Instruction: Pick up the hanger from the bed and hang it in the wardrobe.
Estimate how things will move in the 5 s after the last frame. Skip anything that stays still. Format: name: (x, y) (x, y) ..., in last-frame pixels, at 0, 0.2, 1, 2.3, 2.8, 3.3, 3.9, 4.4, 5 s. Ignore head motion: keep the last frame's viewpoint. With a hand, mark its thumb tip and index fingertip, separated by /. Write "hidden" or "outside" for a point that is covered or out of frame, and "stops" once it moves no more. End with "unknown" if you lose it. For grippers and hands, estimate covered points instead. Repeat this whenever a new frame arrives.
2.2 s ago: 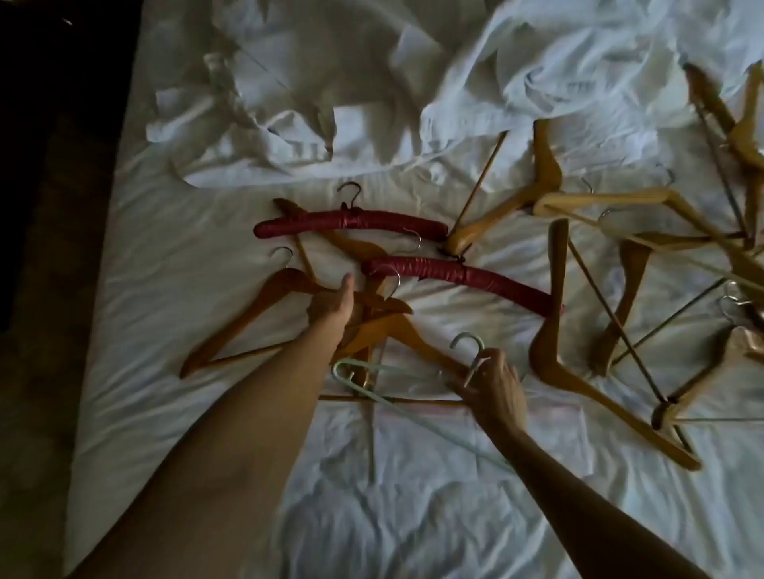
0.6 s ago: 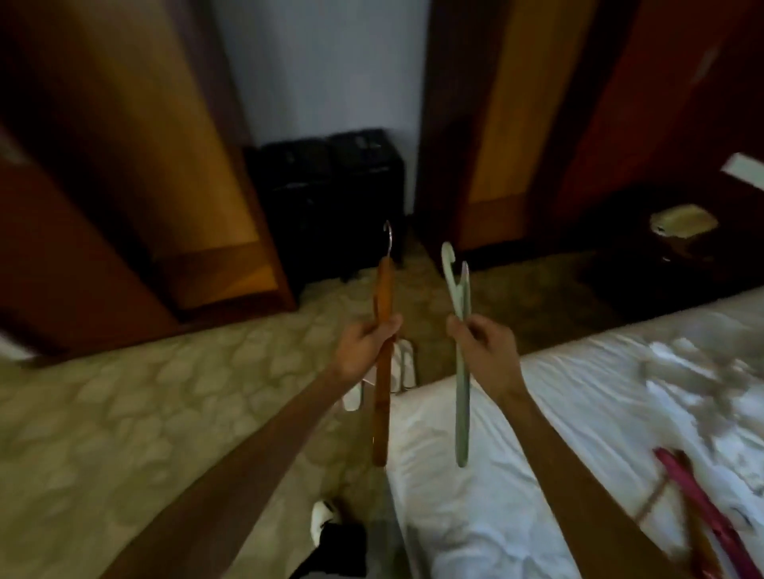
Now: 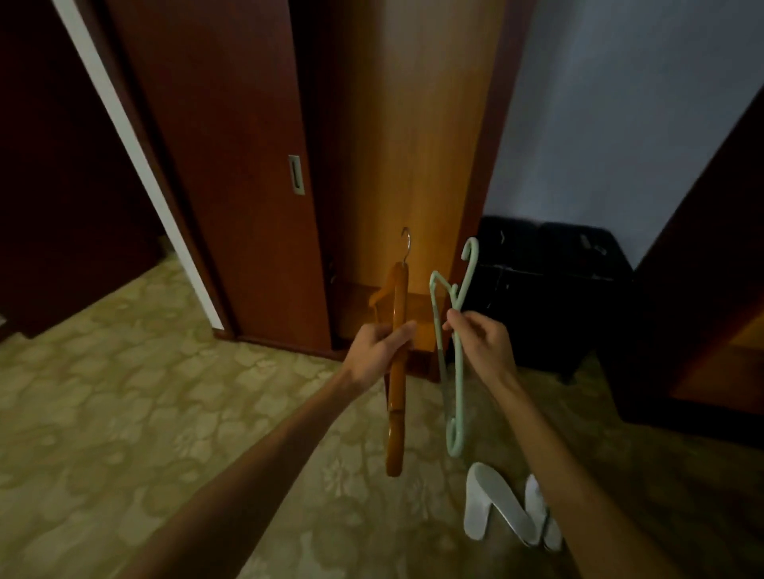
dark wooden hanger: (395, 340) (389, 275) (413, 59) (475, 4) (473, 5) hidden hidden hidden hidden
pale green plastic hanger: (452, 346) (438, 275) (441, 50) (482, 3) outside hidden hidden hidden hidden
left hand: (414, 325)/(413, 352) (405, 259)/(402, 286) (424, 44)/(423, 66) outside/(485, 0) (463, 53)/(459, 66) (434, 245)/(438, 246) (323, 360)/(319, 356) (289, 476)/(287, 470) outside
right hand: (448, 314)/(442, 331) (437, 254)/(431, 270) (447, 33)/(440, 49) outside (470, 105)/(472, 104) (420, 256)/(421, 264) (264, 375)/(262, 374) (211, 482)/(213, 473) outside

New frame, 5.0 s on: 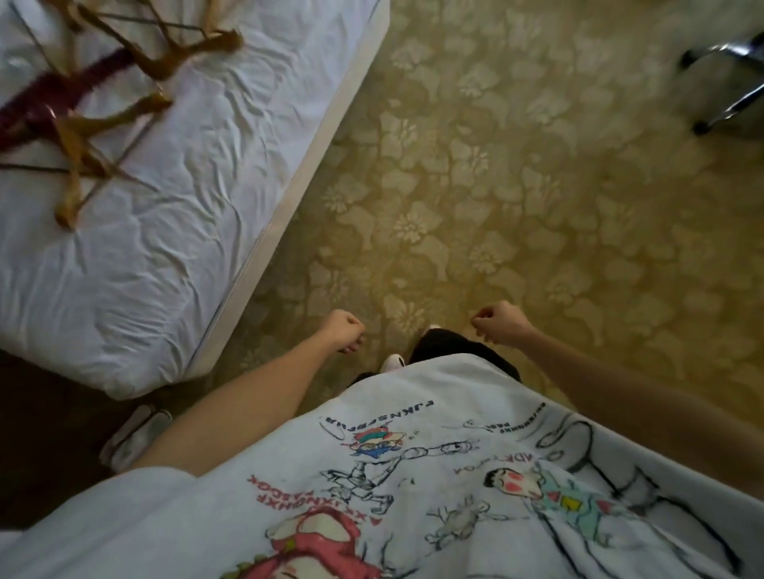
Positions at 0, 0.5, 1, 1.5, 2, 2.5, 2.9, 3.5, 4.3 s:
wooden hanger with bar: (212, 12) (212, 12) (212, 12) (212, 12) (212, 12) (229, 10) outside outside (324, 12)
left hand: (360, 329)/(364, 335) (381, 121)/(385, 126) (312, 64)/(316, 70) outside outside outside outside outside outside
right hand: (477, 321)/(478, 329) (489, 143)/(488, 155) outside outside outside outside outside outside outside

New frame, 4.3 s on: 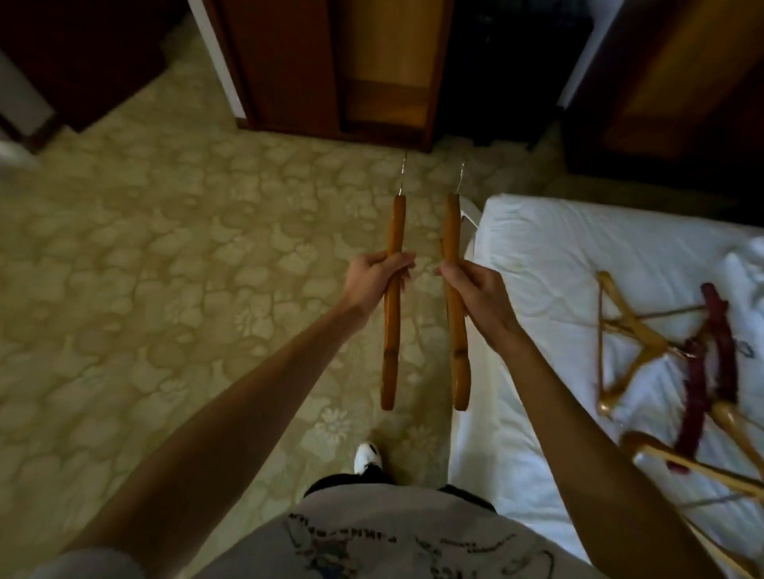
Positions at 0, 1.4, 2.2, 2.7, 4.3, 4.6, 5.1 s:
wooden hanger with bar: (393, 293) outside outside outside outside hidden hidden
wooden hanger with bar: (455, 293) outside outside outside outside hidden hidden
left hand: (411, 256)/(412, 270) outside outside outside outside outside outside
right hand: (442, 260)/(432, 271) outside outside outside outside outside outside

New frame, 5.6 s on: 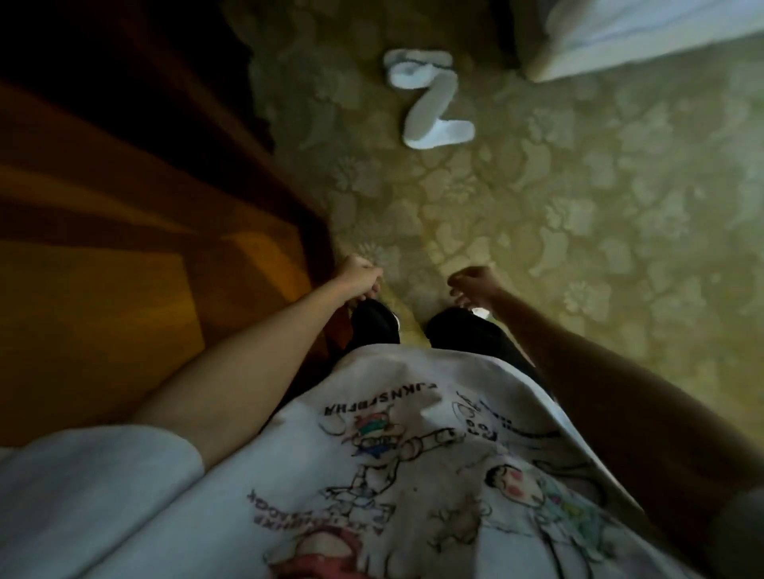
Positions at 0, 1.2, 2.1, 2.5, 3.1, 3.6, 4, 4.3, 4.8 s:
left hand: (380, 272)/(380, 285) (725, 200)/(721, 208) outside outside outside outside outside outside outside
right hand: (452, 285)/(450, 288) outside outside outside outside outside outside outside outside

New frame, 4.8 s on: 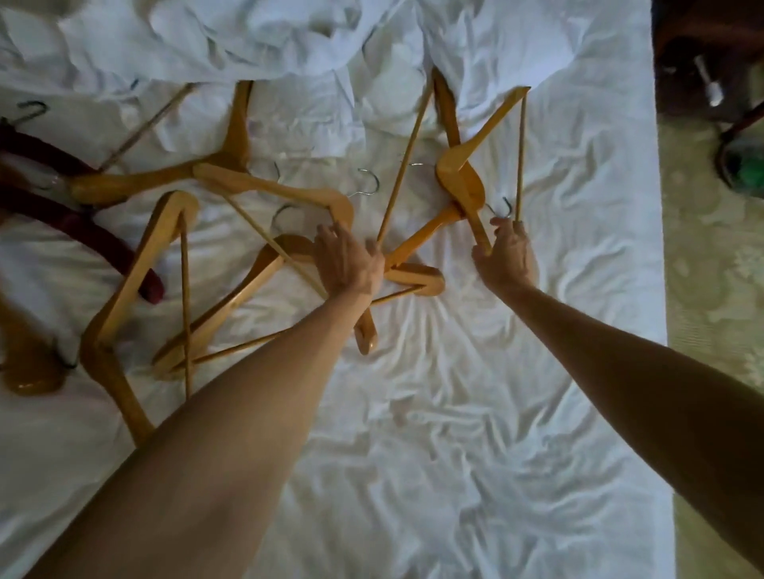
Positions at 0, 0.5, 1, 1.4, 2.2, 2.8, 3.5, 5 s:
glossy wooden hanger: (439, 201) (451, 193) (477, 205) (512, 354) hidden hidden hidden hidden
light wooden hanger: (475, 170) (552, 242) (668, 286) outside hidden hidden hidden hidden
left hand: (370, 237)/(342, 227) (443, 237)/(431, 212) (516, 208)/(507, 242) unknown
right hand: (477, 248)/(491, 227) (538, 308)/(543, 307) (700, 283)/(646, 298) unknown

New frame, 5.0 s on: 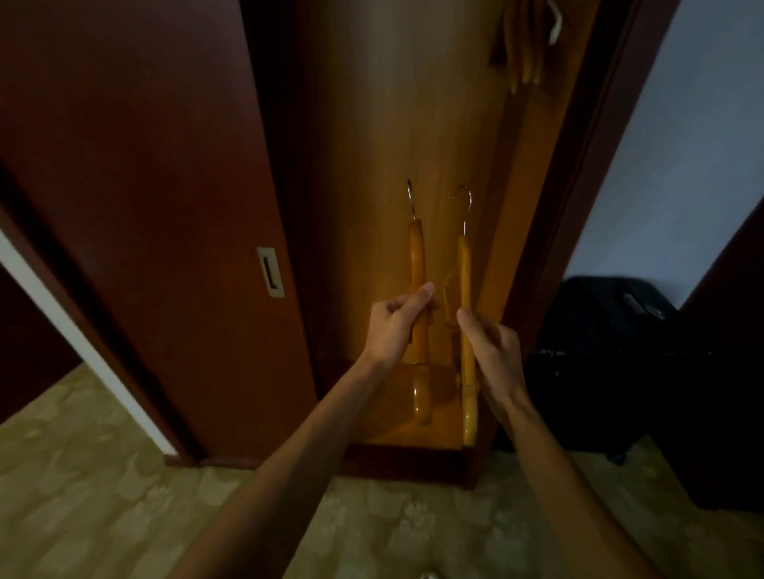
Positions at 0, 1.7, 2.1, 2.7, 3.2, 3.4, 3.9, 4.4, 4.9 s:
glossy wooden hanger: (419, 313) (477, 44) (489, 34) hidden hidden hidden hidden hidden hidden
light wooden hanger: (466, 328) (492, 52) (496, 40) hidden hidden hidden hidden hidden hidden
left hand: (430, 288)/(434, 319) (487, 21)/(485, 41) (497, 24)/(493, 46) (489, 262)/(482, 268) (421, 433)/(414, 429) (401, 470)/(393, 469) outside outside unknown
right hand: (457, 309)/(445, 322) (488, 32)/(478, 43) (500, 36)/(485, 52) (488, 281)/(483, 285) (415, 469)/(410, 469) (365, 533)/(357, 533) outside outside unknown

